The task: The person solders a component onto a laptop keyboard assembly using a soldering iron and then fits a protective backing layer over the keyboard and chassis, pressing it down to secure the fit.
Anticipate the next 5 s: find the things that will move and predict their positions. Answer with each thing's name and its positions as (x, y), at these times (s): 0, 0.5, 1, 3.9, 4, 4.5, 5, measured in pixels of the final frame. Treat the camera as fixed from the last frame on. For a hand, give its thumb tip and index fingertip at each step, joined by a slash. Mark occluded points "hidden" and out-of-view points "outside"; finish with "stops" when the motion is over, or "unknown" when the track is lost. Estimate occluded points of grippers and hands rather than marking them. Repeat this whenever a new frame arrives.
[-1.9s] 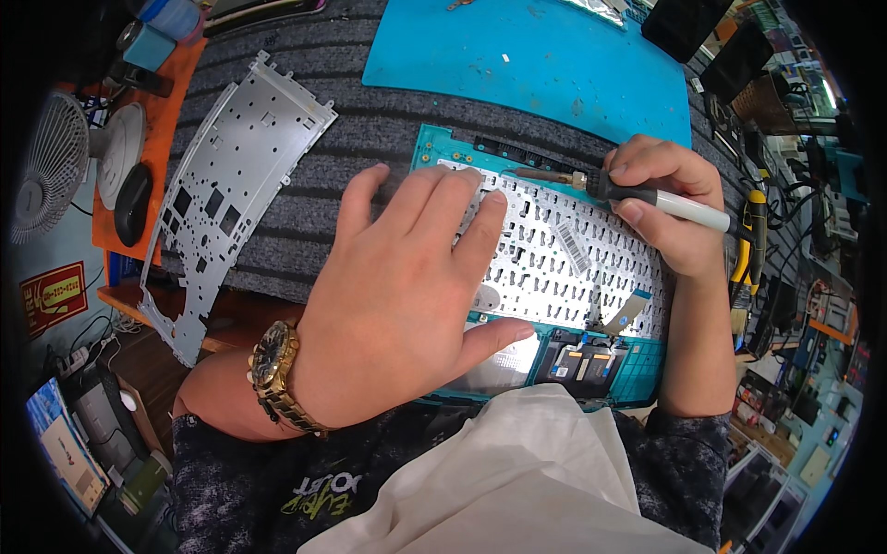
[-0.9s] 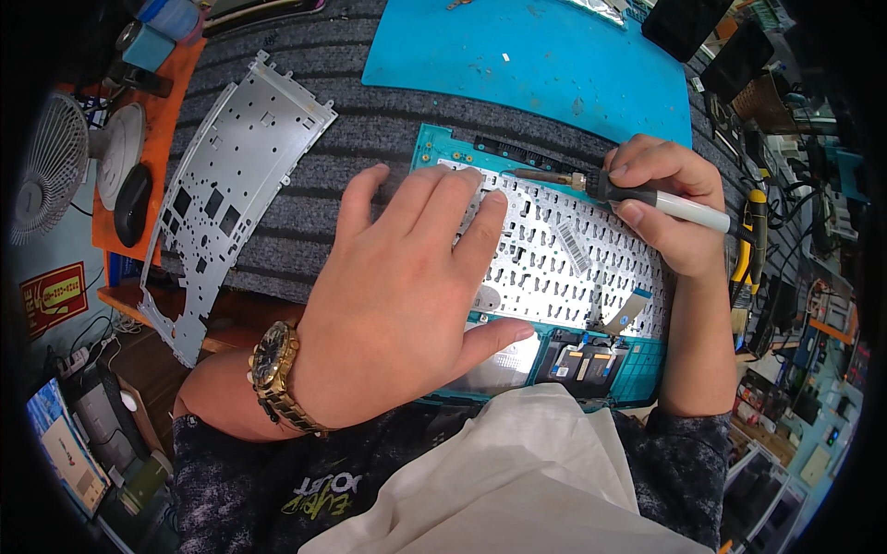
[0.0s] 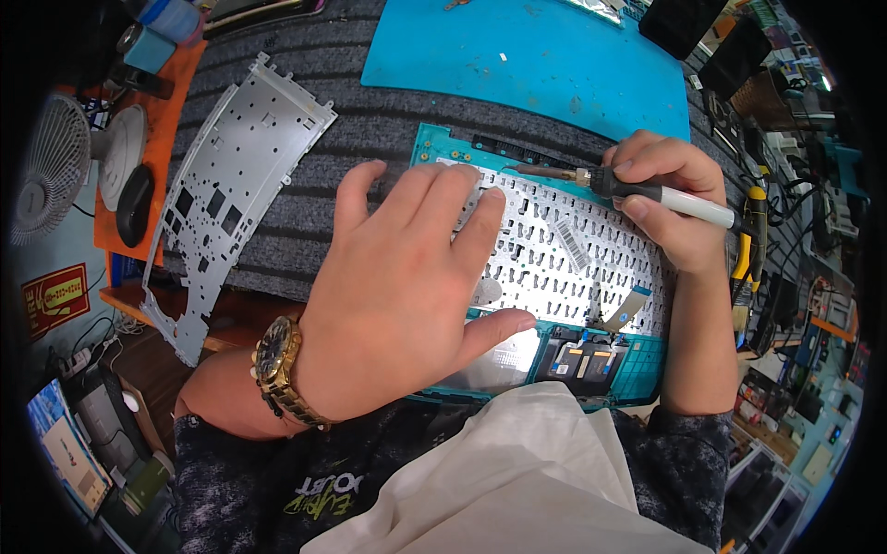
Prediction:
soldering iron with white handle: (626, 187) (673, 155) (662, 144) (725, 132) (723, 133) (696, 142) (685, 141)
left hand: (508, 323)/(496, 205) (513, 317)/(495, 207) (500, 324)/(494, 208) (490, 315)/(488, 209) (489, 314)/(487, 209) unknown
right hand: (619, 210)/(619, 179) (690, 181)/(683, 142) (668, 164)/(669, 131) (720, 134)/(724, 116) (718, 135)/(723, 117) (683, 142)/(689, 127) (670, 142)/(677, 130)

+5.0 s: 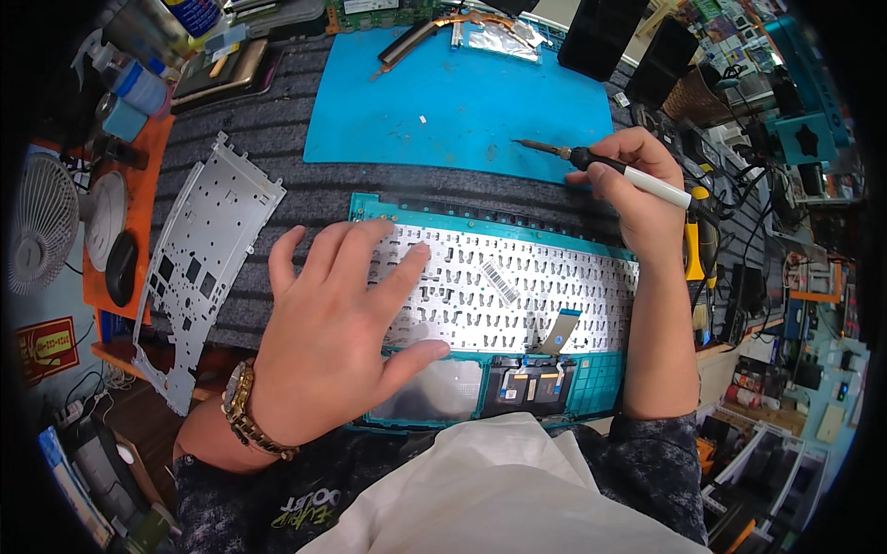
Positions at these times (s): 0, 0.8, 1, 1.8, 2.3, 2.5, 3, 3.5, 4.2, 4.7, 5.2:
soldering iron with white handle: (604, 163) (543, 204) (517, 218) (469, 221) (469, 221) (468, 222) (471, 222) (469, 223) (471, 223) (470, 223) (486, 200)
left hand: (429, 352)/(418, 262) (416, 347)/(386, 258) (414, 353)/(380, 261) (416, 371)/(378, 269) stops
right hand: (590, 168)/(595, 154) (551, 219)/(558, 187) (524, 238)/(530, 204) (478, 238)/(476, 207) (479, 238)/(477, 209) (478, 239)/(475, 212) (480, 239)/(478, 211) (479, 241)/(475, 214) (481, 239)/(477, 212) (480, 240)/(475, 213) (494, 223)/(498, 183)

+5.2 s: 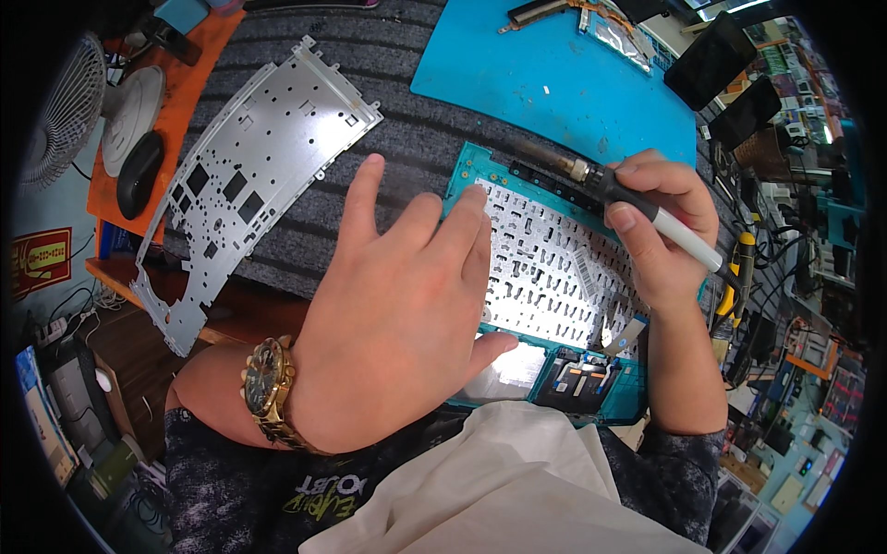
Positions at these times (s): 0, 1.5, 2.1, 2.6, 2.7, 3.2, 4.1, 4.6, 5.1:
soldering iron with white handle: (619, 194) (785, 342) (775, 408) (763, 376) (761, 361) stops
left hand: (489, 345)/(475, 232) (482, 350)/(473, 221) (451, 274)/(451, 191) (450, 272)/(434, 185) (463, 264)/(445, 184) (430, 378)/(439, 326) outside outside outside
right hand: (605, 217)/(622, 179) (784, 370)/(798, 339) (776, 407)/(780, 403) (769, 362)/(767, 362) (765, 349)/(764, 348) (750, 372)/(747, 361) (660, 366)/(675, 352) stops

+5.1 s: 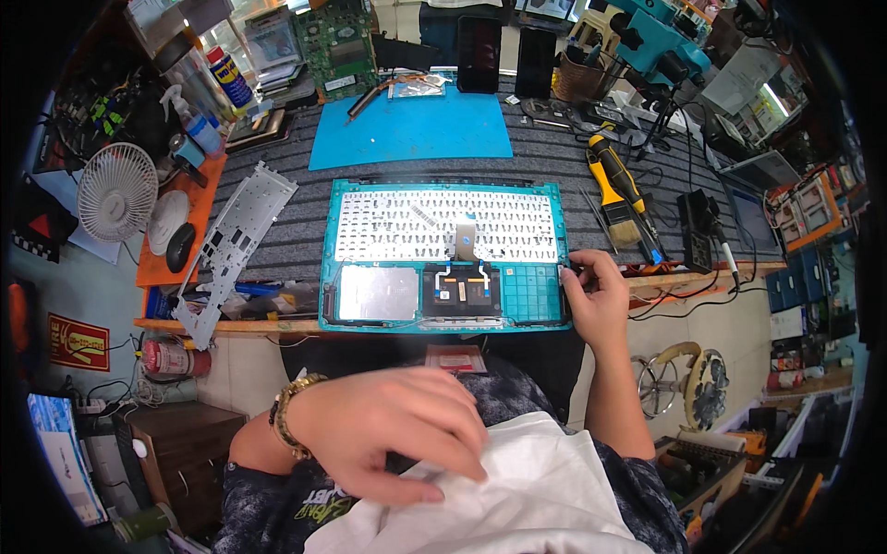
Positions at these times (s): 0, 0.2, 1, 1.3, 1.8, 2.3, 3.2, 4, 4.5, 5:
black keyboard backing sheet: hidden hidden hidden hidden outside (545, 245) (449, 165) (465, 239) stops
left hand: (437, 495)/(480, 479) (383, 346)/(392, 327) (327, 286)/(321, 265) (329, 288)/(322, 265) (319, 241)/(357, 213) (417, 242)/(436, 227) (349, 177)/(350, 174) (322, 252)/(307, 232) stops
right hand: (567, 273)/(575, 261) (568, 274)/(575, 261) outside unknown

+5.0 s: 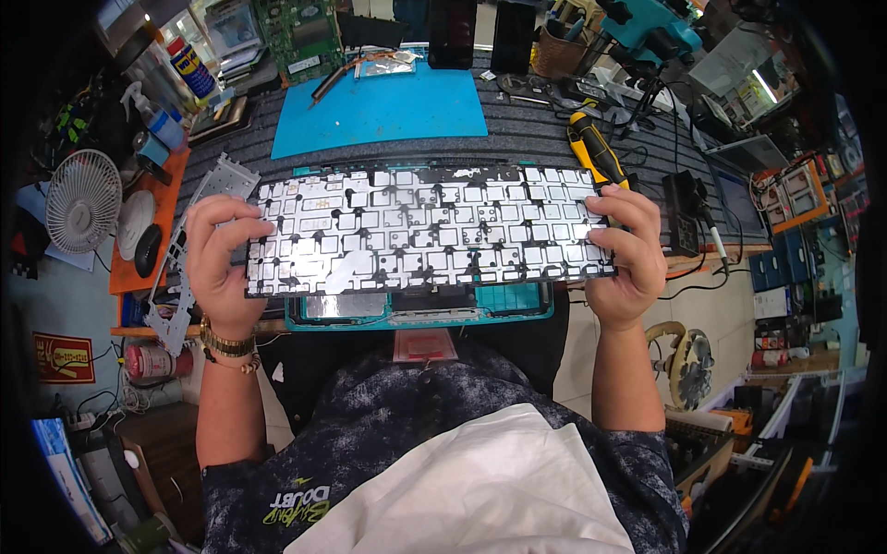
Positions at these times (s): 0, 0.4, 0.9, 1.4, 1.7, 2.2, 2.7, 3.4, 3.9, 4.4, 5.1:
black keyboard backing sheet: (434, 229) (439, 238) (445, 143) (429, 167) (425, 182) (495, 105) (598, 209) (494, 216) (527, 177) (530, 140) (598, 180)
yellow-handled paintbrush: (582, 155) (582, 155) (582, 155) (582, 155) (582, 155) (582, 155) (582, 155) (582, 155) (588, 172) (704, 255) (682, 338)
left hand: (280, 249)/(266, 229) (285, 252)/(277, 231) (303, 167)/(291, 155) (310, 169)/(307, 159) (310, 181)/(305, 170) (301, 99)/(314, 100) (431, 72)/(422, 41) (494, 204)/(511, 191) (543, 218)/(553, 211) (556, 204)/(563, 199) (601, 238)/(605, 235)
right hand: (578, 244)/(595, 230) (583, 247)/(601, 236) (591, 170)/(600, 152) (542, 156)/(545, 149) (535, 172)/(539, 164) (662, 172)/(682, 162) (651, 292)/(678, 297) (606, 219)/(632, 189) (583, 193)/(599, 170) (671, 236)/(687, 217) (658, 328)/(668, 307)

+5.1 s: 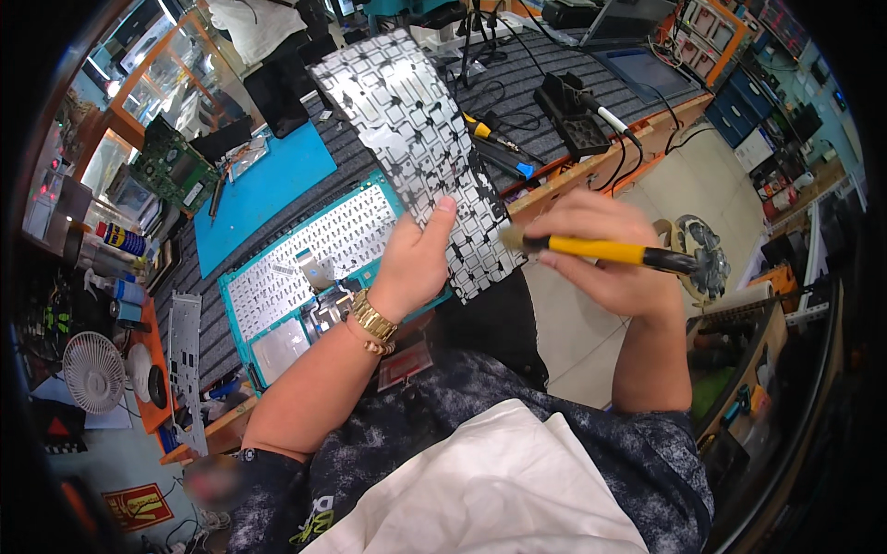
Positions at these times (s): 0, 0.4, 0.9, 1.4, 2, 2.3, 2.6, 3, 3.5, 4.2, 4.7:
black keyboard backing sheet: (420, 152) (371, 153) (296, 206) (299, 216) (234, 193) (263, 220) (289, 240) (304, 262) (307, 269) (312, 274) (313, 275)
yellow-handled paintbrush: (596, 249) (588, 234) (472, 142) stops
left hand: (451, 201)/(467, 193) (397, 193)/(408, 171) (307, 208)/(328, 189) (299, 212)/(317, 205) (166, 264)/(159, 247) (197, 272)/(203, 259) (225, 285)/(225, 278) (239, 305)/(235, 293) (240, 311)/(230, 293) (242, 317)/(232, 296) (244, 319)/(231, 298)
right hand: (546, 257)/(533, 231) (538, 253)/(543, 254) (454, 159)/(448, 112) (399, 259)/(362, 243) (345, 130)/(340, 116) (346, 145)/(343, 147) (365, 176)/(368, 173) (390, 203)/(392, 191) (397, 207)/(400, 185) (399, 212)/(402, 190) (404, 216)/(402, 190)

